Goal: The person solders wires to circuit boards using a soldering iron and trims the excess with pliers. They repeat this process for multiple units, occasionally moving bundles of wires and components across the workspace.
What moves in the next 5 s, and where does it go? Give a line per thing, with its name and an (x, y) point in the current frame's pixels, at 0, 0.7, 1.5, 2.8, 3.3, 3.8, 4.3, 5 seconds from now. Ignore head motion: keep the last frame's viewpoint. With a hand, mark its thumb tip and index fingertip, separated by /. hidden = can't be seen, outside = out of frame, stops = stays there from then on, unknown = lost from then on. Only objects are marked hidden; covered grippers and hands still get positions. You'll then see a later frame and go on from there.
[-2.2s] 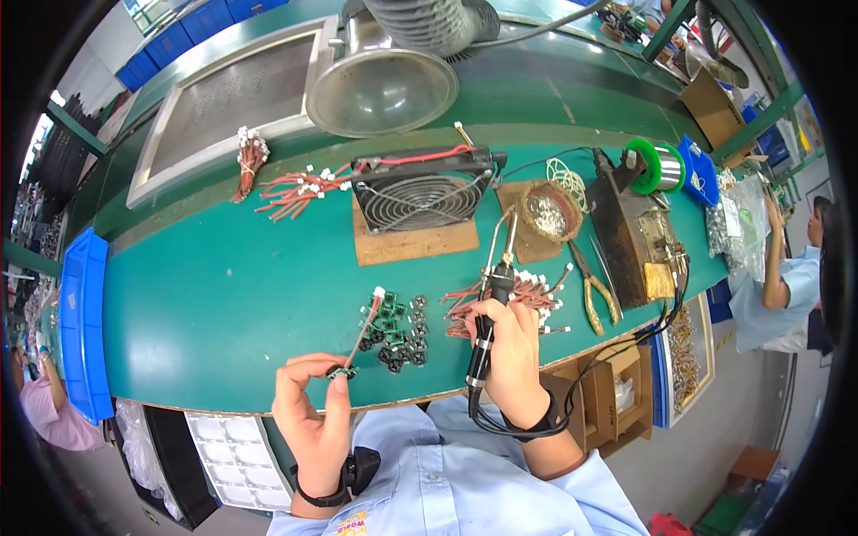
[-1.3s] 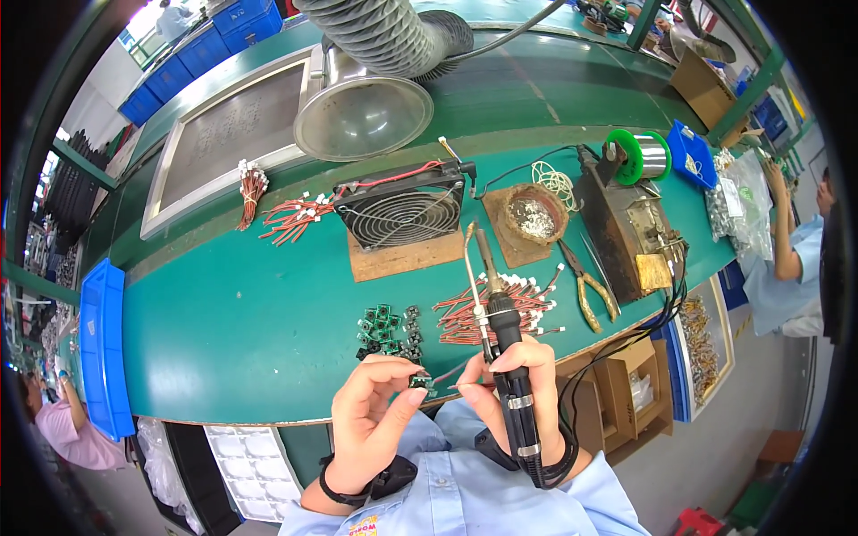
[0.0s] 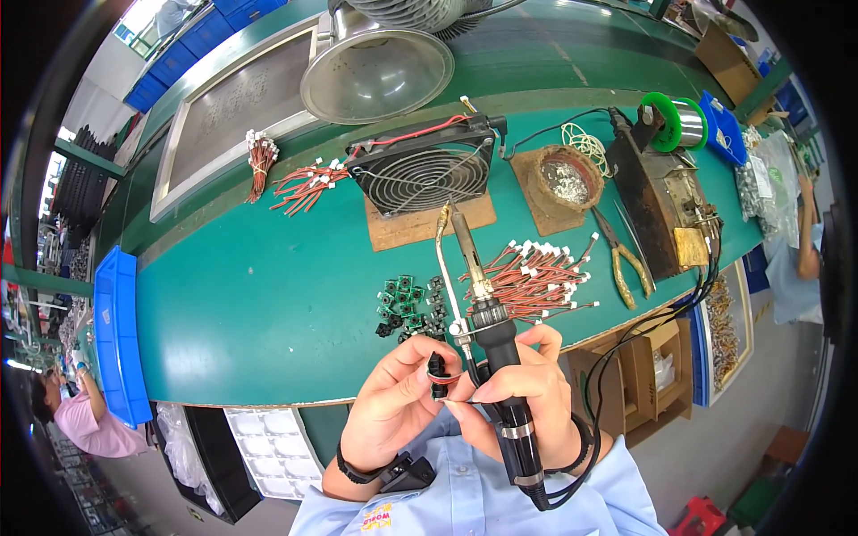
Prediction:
black soldering iron: (496, 340) (494, 336) (488, 331) (491, 329) (520, 309) (538, 402) (515, 415) (520, 410)
small green circuit board with lead: (437, 375) (439, 375) (439, 377) (439, 377) (436, 365) (398, 337) stops
red and black wire with white connector: (460, 401) (465, 399) (465, 396) (469, 396) (474, 372) (439, 321) (440, 302) (440, 300)
left hand: (419, 369)/(443, 355) (421, 373)/(443, 354) (419, 375)/(443, 358) (420, 378)/(435, 359) (424, 367)/(434, 353) (391, 338)/(395, 332) (402, 336)/(387, 339) (404, 339)/(391, 340)
right hand: (454, 400)/(476, 385) (458, 397)/(481, 380) (463, 399)/(479, 379) (464, 399)/(480, 377) (475, 373)/(501, 343) (507, 447)/(537, 390) (497, 450)/(513, 408) (504, 441)/(516, 407)

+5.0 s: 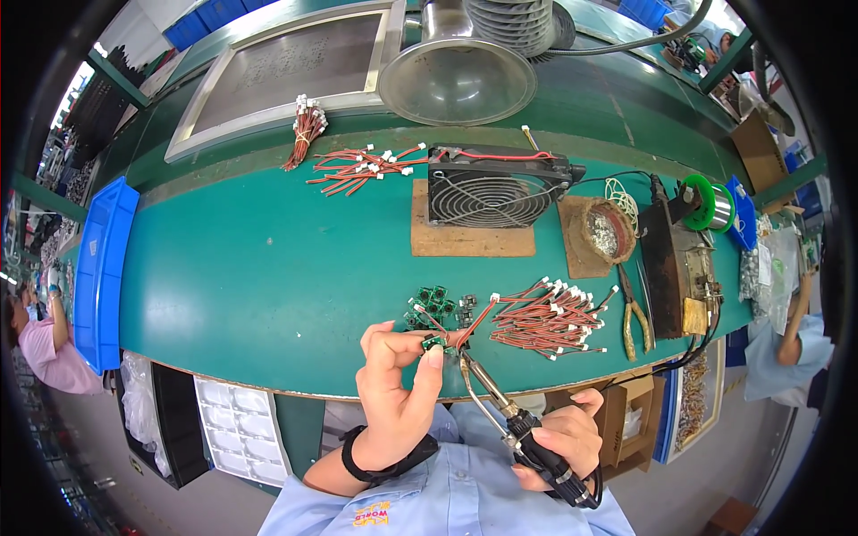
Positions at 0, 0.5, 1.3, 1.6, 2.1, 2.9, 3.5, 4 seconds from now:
black soldering iron: (528, 435) (526, 437) (543, 437) (616, 324) (598, 342) (601, 348) (602, 340) (605, 325)
small green circuit board with lead: (436, 344) (439, 348) (435, 345) (429, 349) (279, 318) (283, 304) (308, 308) (308, 308)
red and black wire with white connector: (477, 319) (483, 324) (483, 322) (486, 346) (316, 301) (320, 306) (344, 306) (344, 306)
tied bundle of red wires: hidden hidden hidden hidden hidden (270, 196) (251, 208) (230, 243)
tied bundle of red wires: (306, 130) (306, 130) (306, 130) (306, 130) (306, 130) (306, 130) (306, 130) (338, 123)
left hand: (434, 350)/(421, 349) (440, 353)/(425, 352) (431, 350)/(418, 349) (415, 344)/(423, 346) (274, 314)/(278, 309) (276, 294)/(278, 296) (274, 213)/(262, 188) (355, 140)/(330, 107)
right hand: (505, 462)/(529, 432) (506, 464)/(529, 434) (529, 461)/(556, 422) (596, 332)/(619, 303) (579, 347)/(604, 321) (585, 342)/(608, 321) (586, 339)/(606, 321) (582, 336)/(601, 322)

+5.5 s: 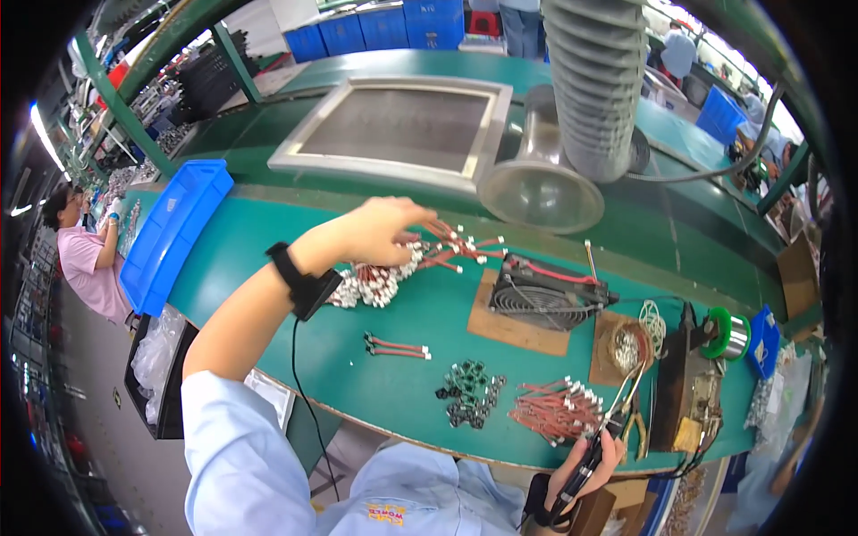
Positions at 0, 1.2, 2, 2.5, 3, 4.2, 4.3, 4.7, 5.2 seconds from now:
black soldering iron: (599, 445) (594, 442) (598, 443) (595, 446) (593, 450) (557, 448) (553, 449) (525, 464) (537, 457)
red and black wire with white connector: hidden hidden hidden hidden (562, 445) (509, 464) (504, 464) (496, 479) (498, 472)
tied bundle of red wires: (418, 251) (403, 221) stops
left hand: (399, 271)/(427, 245) (377, 161)/(369, 149) (377, 200)/(383, 182) (338, 215)/(340, 208) (458, 447)/(464, 435) (492, 460)/(503, 453) (486, 461)/(497, 455) (475, 477)/(484, 469) (453, 449)/(453, 441)
right hand: (583, 444)/(605, 432) (578, 442)/(599, 432) (583, 434)/(601, 424) (581, 443)/(603, 432) (568, 448)/(585, 439) (506, 476)/(538, 459) (502, 478)/(531, 459) (498, 487)/(508, 475) (500, 474)/(518, 469)

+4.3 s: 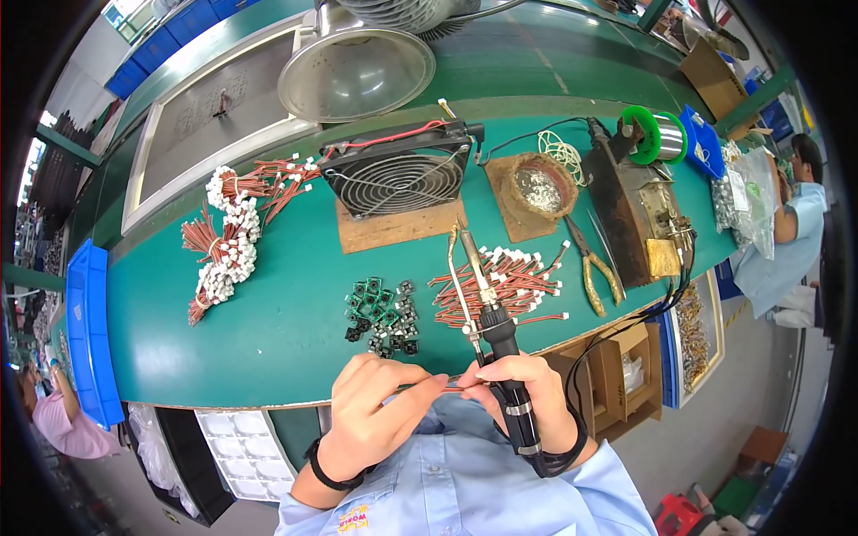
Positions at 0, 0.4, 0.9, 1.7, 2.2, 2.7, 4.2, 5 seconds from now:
black soldering iron: (501, 342) (482, 371) (491, 357) (499, 325) (485, 331) (469, 341) (461, 335) (461, 338)
small green circuit board: hidden hidden hidden (406, 376) (417, 396) (414, 403) stops
red and black wire with white connector: (453, 385) (459, 403) (454, 395) (445, 381) (450, 396) (443, 408) stops
left hand: (434, 389)/(438, 378) (436, 409)/(439, 398) (396, 390)/(390, 382) (410, 384)/(405, 364) (405, 395)/(414, 372) (398, 401)/(420, 381) stops
right hand: (465, 398)/(478, 369) (469, 408)/(465, 395) (464, 392)/(473, 383) (464, 379)/(495, 351) (441, 401)/(480, 365) (427, 408)/(462, 383) (430, 410)/(458, 375) (431, 411)/(461, 374)

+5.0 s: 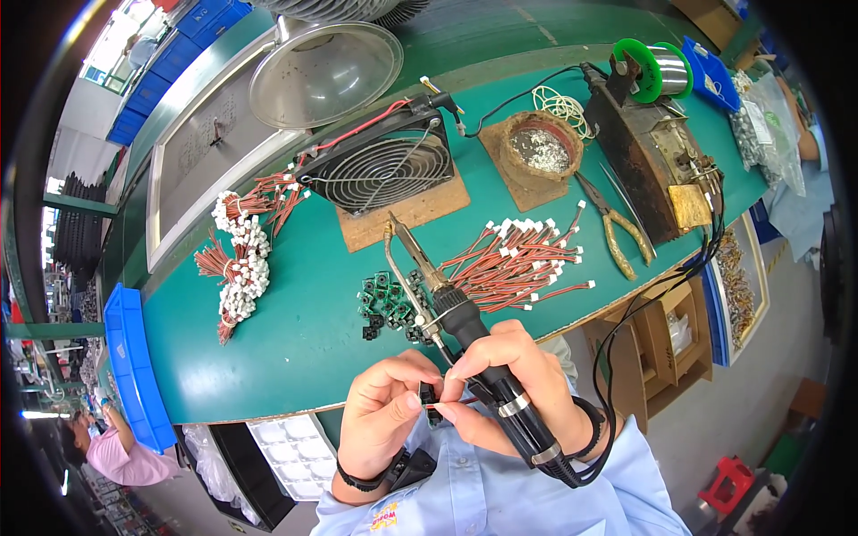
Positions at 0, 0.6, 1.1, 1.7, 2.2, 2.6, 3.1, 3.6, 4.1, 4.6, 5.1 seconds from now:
black soldering iron: (465, 326) (466, 326) (462, 326) (478, 306) (539, 374) (517, 395) (519, 397) (519, 396) (518, 400) (546, 386) (602, 265)
small green circuit board: (429, 403) (431, 406) (431, 407) (441, 401) (408, 334) (406, 331) (410, 332) (408, 333) (405, 332) (406, 334) (405, 356)
red and black wire with white connector: (459, 402) (459, 404) (458, 403) (464, 390) (439, 297) (438, 294) (439, 294) (440, 296) (439, 293) (438, 294) (453, 321)
left hand: (413, 402)/(430, 380) (414, 405)/(428, 384) (415, 406)/(426, 385) (432, 404)/(429, 388) (409, 336)/(395, 333) (410, 335)/(395, 331) (415, 337)/(398, 331) (414, 338)/(397, 333) (409, 337)/(395, 331) (406, 338)/(393, 332) (394, 355)/(388, 346)
right hand: (445, 406)/(462, 367) (448, 406)/(463, 369) (450, 405)/(460, 366) (464, 385)/(468, 348) (515, 423)/(541, 370) (508, 423)/(508, 399) (510, 426)/(510, 399) (509, 426)/(511, 398) (509, 428)/(508, 405) (535, 415)/(552, 369) (581, 265)/(601, 223)

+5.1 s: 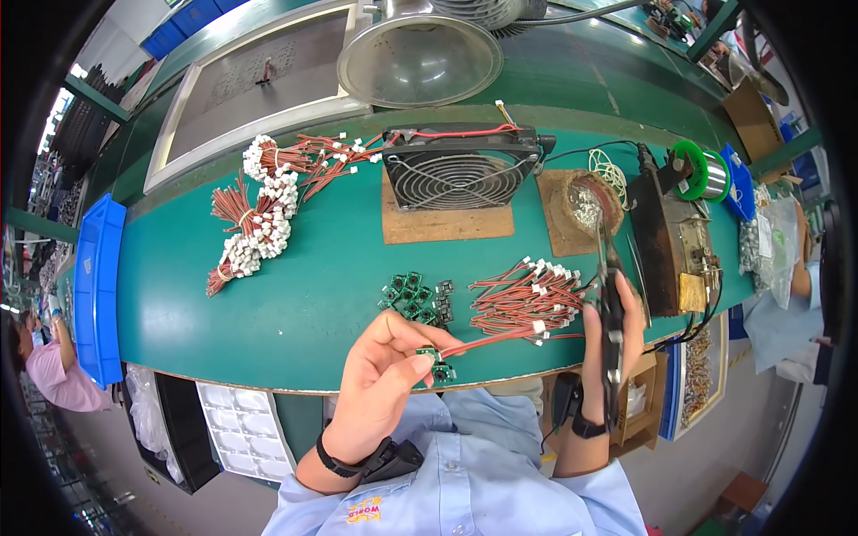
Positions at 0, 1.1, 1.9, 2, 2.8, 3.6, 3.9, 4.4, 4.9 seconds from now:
black soldering iron: (611, 322) (580, 382) (593, 295) (592, 295) (623, 343) (530, 367) (536, 366) (567, 343) (521, 346)
small green circuit board: (433, 362) (427, 351) (372, 351) (376, 353) (418, 379) hidden hidden (457, 388) (449, 381)
red and black wire with white connector: (489, 339) (471, 321) (411, 314) (415, 314) (449, 358) (481, 368) (484, 374) (489, 352) (478, 373)
red and black wire with white connector: hidden hidden hidden hidden (572, 349) (488, 394) (490, 394) (505, 386) (483, 403)
left hand: (424, 358)/(417, 348) (424, 351)/(410, 341) (365, 347)/(352, 345) (369, 347)/(356, 345) (421, 383)/(417, 369) (469, 401)/(473, 392) (461, 407)/(472, 398) (459, 398)/(462, 374) (439, 380)/(451, 365)
right hand: (593, 317)/(621, 286) (546, 406)/(578, 375) (574, 304)/(588, 286) (568, 304)/(581, 287) (576, 353)/(618, 346) (499, 413)/(510, 389) (496, 417)/(511, 389) (505, 391)/(555, 363) (469, 406)/(519, 368)

